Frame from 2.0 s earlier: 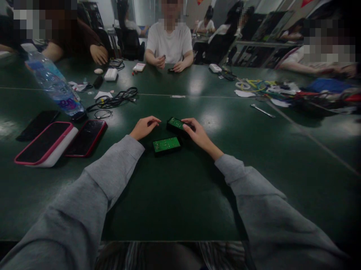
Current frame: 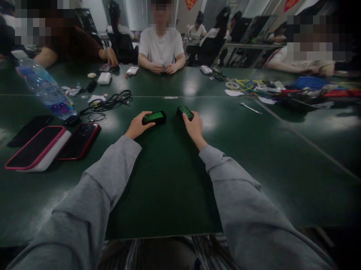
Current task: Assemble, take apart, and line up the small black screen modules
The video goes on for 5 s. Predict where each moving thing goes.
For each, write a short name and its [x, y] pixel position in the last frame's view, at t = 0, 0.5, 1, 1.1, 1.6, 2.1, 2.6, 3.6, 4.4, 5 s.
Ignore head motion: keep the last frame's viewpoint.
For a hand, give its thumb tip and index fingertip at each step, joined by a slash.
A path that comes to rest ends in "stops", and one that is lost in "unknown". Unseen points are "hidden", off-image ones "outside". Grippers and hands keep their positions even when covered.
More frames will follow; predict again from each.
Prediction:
green circuit board with small screen: [153, 116] [156, 117] [150, 113] [149, 114] [147, 115] [144, 113] [147, 116] [147, 122] [147, 120] [147, 115]
green circuit board with small screen: [186, 112] [174, 113] [169, 116] [166, 116] [163, 120] [164, 121] [164, 121] [170, 118] [170, 118] [175, 113]
black plastic module case: [155, 119] [157, 120] [150, 116] [149, 116] [147, 117] [145, 116] [147, 118] [148, 124] [147, 123] [148, 118]
black plastic module case: [184, 115] [173, 116] [168, 118] [165, 119] [163, 122] [164, 124] [164, 124] [170, 121] [170, 120] [175, 116]
left hand: [154, 124]/[152, 113] [156, 125]/[155, 114] [145, 118]/[142, 106] [144, 115]/[141, 106] [152, 121]/[149, 108] [148, 117]/[145, 108] [151, 120]/[151, 112] [145, 126]/[149, 115] [145, 126]/[149, 116] [149, 118]/[146, 112]
right hand: [183, 114]/[189, 112] [172, 117]/[177, 113] [168, 120]/[171, 115] [167, 121]/[168, 116] [165, 126]/[165, 118] [165, 129]/[165, 119] [165, 129]/[165, 119] [174, 126]/[175, 115] [174, 125]/[175, 115] [174, 121]/[181, 114]

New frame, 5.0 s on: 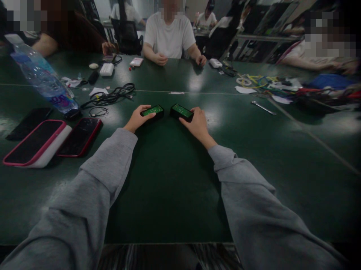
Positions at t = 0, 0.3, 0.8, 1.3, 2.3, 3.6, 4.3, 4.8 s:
right hand: [180, 118]/[188, 111] [180, 119]/[187, 111] [187, 111]/[187, 112] [182, 115]/[184, 112] [187, 119]/[188, 110] [187, 118]/[189, 109] [186, 118]/[191, 107] [188, 121]/[186, 106]

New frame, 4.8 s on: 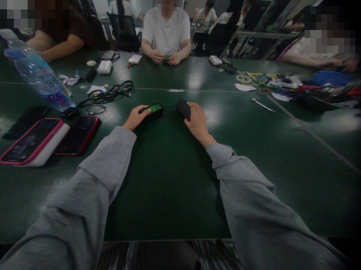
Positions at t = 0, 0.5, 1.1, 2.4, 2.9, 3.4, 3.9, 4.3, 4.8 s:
right hand: [188, 119]/[186, 103] [182, 117]/[181, 107] [183, 116]/[185, 106] [180, 118]/[183, 106] [181, 118]/[183, 106] [181, 117]/[184, 103] [180, 117]/[178, 104] [180, 117]/[178, 104] [180, 118]/[181, 104]

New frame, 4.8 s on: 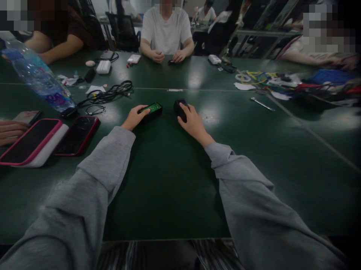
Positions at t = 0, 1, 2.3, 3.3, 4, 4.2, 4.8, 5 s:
black plastic module case: [152, 111] [152, 111] [153, 111] [153, 112] [151, 111] [152, 112] [145, 108] [146, 109]
black plastic module case: [181, 109] [193, 107] [198, 107] stops
left hand: [149, 110]/[149, 107] [149, 110]/[149, 107] [148, 109]/[149, 107] [153, 114]/[152, 108] [151, 112]/[147, 105] [153, 118]/[151, 107] [142, 107]/[141, 107] [140, 107]/[140, 108]
right hand: [179, 118]/[180, 103] [193, 112]/[195, 102] [178, 115]/[181, 105] [187, 110]/[186, 105] stops

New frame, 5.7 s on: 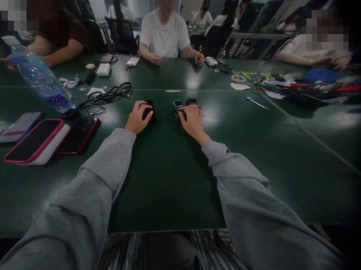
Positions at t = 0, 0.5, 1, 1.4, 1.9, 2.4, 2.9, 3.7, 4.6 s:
green circuit board with small screen: [179, 108] [177, 109] [171, 109] stops
black plastic module case: [149, 110] [151, 110] [153, 111] [153, 111] [153, 110] [152, 111] [150, 106] [139, 111] [137, 109]
black plastic module case: [193, 104] [193, 104] [193, 104] [193, 104] [193, 104] [193, 104] [193, 104] [192, 108] [184, 109]
left hand: [152, 113]/[151, 108] [156, 121]/[158, 109] [159, 125]/[160, 112] [157, 125]/[160, 112] [156, 124]/[159, 110] [160, 122]/[159, 110] [162, 116]/[156, 100] [143, 114]/[142, 105] [152, 121]/[155, 112]
right hand: [181, 112]/[179, 109] [177, 116]/[175, 110] [173, 119]/[171, 112] [173, 119]/[172, 107] [177, 114]/[178, 102] [178, 113]/[179, 102] [178, 113]/[179, 102] [194, 107]/[195, 101] [185, 110]/[185, 108]

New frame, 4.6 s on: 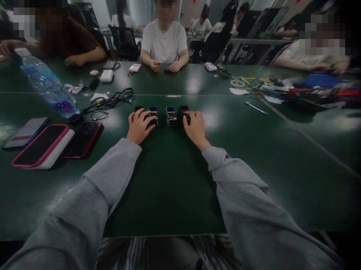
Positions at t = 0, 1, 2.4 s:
right hand: [185, 116]/[185, 113] [172, 123]/[170, 115] [189, 111]/[185, 108]

